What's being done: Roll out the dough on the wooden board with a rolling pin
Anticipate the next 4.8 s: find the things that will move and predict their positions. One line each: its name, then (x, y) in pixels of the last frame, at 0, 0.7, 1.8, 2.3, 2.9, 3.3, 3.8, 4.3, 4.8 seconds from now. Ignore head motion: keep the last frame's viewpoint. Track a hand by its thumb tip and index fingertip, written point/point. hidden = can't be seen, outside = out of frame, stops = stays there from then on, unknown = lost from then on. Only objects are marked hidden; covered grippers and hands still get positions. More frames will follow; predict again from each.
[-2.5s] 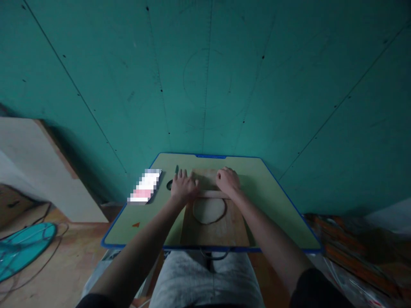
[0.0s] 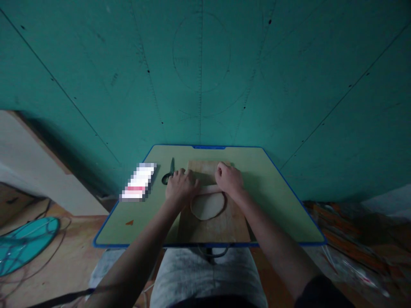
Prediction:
wooden rolling pin: (205, 190) (205, 184) (208, 212) (208, 208) (195, 207) (189, 207) (181, 210) (200, 209) (209, 215)
left hand: (196, 179)/(191, 177) (192, 168)/(191, 168) (198, 221)/(200, 205) (196, 239)/(208, 220) (191, 234)/(196, 213) (183, 231)/(184, 214) (177, 230)/(178, 216) (185, 240)/(200, 224) (203, 241)/(214, 226)
right hand: (218, 171)/(217, 172) (215, 161)/(214, 163) (224, 187)/(219, 187) (211, 184)/(208, 179) (192, 176)/(190, 179) (185, 174)/(183, 175) (179, 175)/(179, 173) (200, 176)/(196, 175) (209, 188)/(204, 183)

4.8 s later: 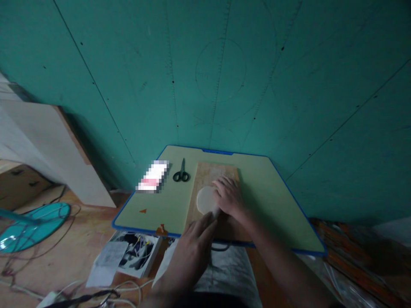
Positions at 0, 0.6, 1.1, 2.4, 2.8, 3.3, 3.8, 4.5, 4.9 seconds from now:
wooden rolling pin: (215, 214) (202, 208) (194, 204) (203, 213) (203, 218) stops
left hand: (208, 235)/(219, 223) (194, 229)/(202, 210) (186, 222)/(189, 208) (192, 193)/(197, 191) (198, 199)/(199, 193) (201, 207)/(200, 192) (197, 203)/(199, 196) (200, 200)/(204, 194) (200, 199)/(205, 195)
right hand: (216, 189)/(212, 185) (199, 179)/(196, 178) (188, 172)/(187, 173) (220, 210)/(219, 197) (221, 215)/(220, 201) (223, 215)/(223, 203) stops

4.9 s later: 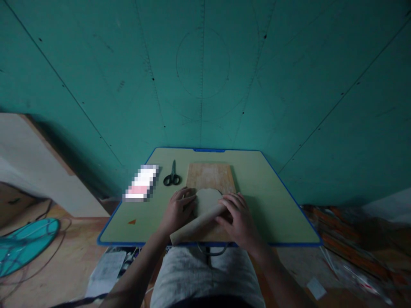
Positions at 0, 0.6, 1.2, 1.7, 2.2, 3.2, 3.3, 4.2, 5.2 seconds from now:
wooden rolling pin: (200, 222) (200, 222) (200, 221) (200, 222) (201, 223) (204, 210) (204, 210) (223, 215) (225, 208)
left hand: (193, 202)/(198, 197) (192, 204)/(195, 202) (188, 202)/(193, 194) (186, 206)/(193, 200) (175, 192)/(177, 192) (182, 213)/(186, 208) (185, 215)/(190, 208) (213, 188)/(211, 182) (214, 184)/(213, 185)
right hand: (218, 215)/(217, 203) (218, 215)/(217, 203) (218, 214)/(218, 203) (218, 215)/(218, 203) (218, 215)/(217, 203) (223, 215)/(221, 205) (226, 217)/(222, 208) (240, 223)/(236, 218) (242, 215)/(237, 214)

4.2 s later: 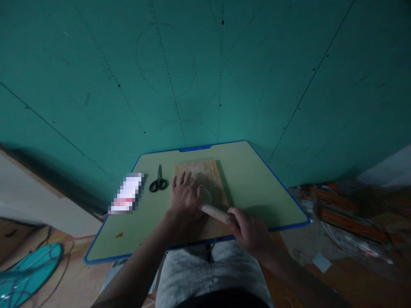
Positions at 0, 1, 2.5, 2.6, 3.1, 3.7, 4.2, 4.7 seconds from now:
wooden rolling pin: (213, 211) (215, 204) (220, 184) (219, 186) (206, 203) (202, 208) (200, 195) (201, 198)
left hand: (200, 186)/(199, 181) (200, 183)/(201, 183) (208, 173)/(206, 172) (205, 176)/(204, 175) (180, 201)/(183, 196) (174, 201)/(175, 205) (177, 182)/(176, 185) (179, 188)/(178, 187)
right hand: (228, 217)/(226, 212) (231, 208)/(228, 208) unknown

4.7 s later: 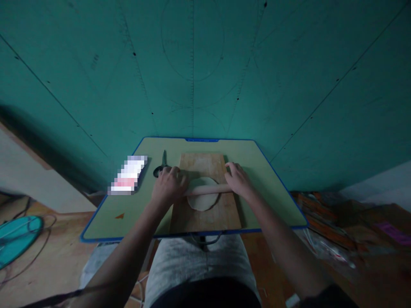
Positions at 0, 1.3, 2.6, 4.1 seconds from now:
wooden rolling pin: (204, 190) (202, 204) (202, 185) (203, 182)
left hand: (184, 177)/(182, 176) (190, 204)/(184, 187) (190, 170)/(184, 168) (194, 166)/(191, 168)
right hand: (227, 173)/(224, 166) (226, 192)/(221, 185) (216, 165)/(213, 164) (218, 162)/(215, 164)

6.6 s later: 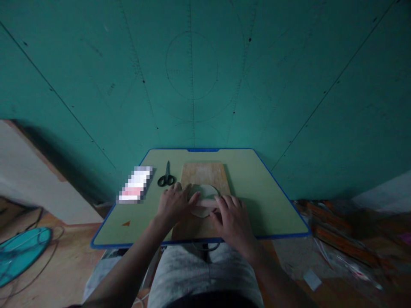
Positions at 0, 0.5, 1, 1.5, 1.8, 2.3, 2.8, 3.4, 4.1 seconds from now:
wooden rolling pin: (202, 203) (201, 202) (196, 201) (194, 200) (195, 200) (198, 203) (197, 193) (198, 190) (197, 203)
left hand: (198, 194)/(191, 188) (197, 193)/(190, 194) (168, 173)/(170, 175) (164, 166)/(166, 171) (161, 175)/(168, 169) (180, 195)/(181, 199) (182, 182)/(183, 185) (183, 178)/(181, 182) (181, 202)/(181, 206)
right hand: (212, 212)/(214, 199) (213, 211)/(214, 198) (214, 211)/(214, 198) (214, 211)/(214, 199) (214, 211)/(214, 199) (214, 208)/(214, 195) (211, 182)/(213, 181) (211, 177)/(212, 176) (213, 204)/(215, 190)

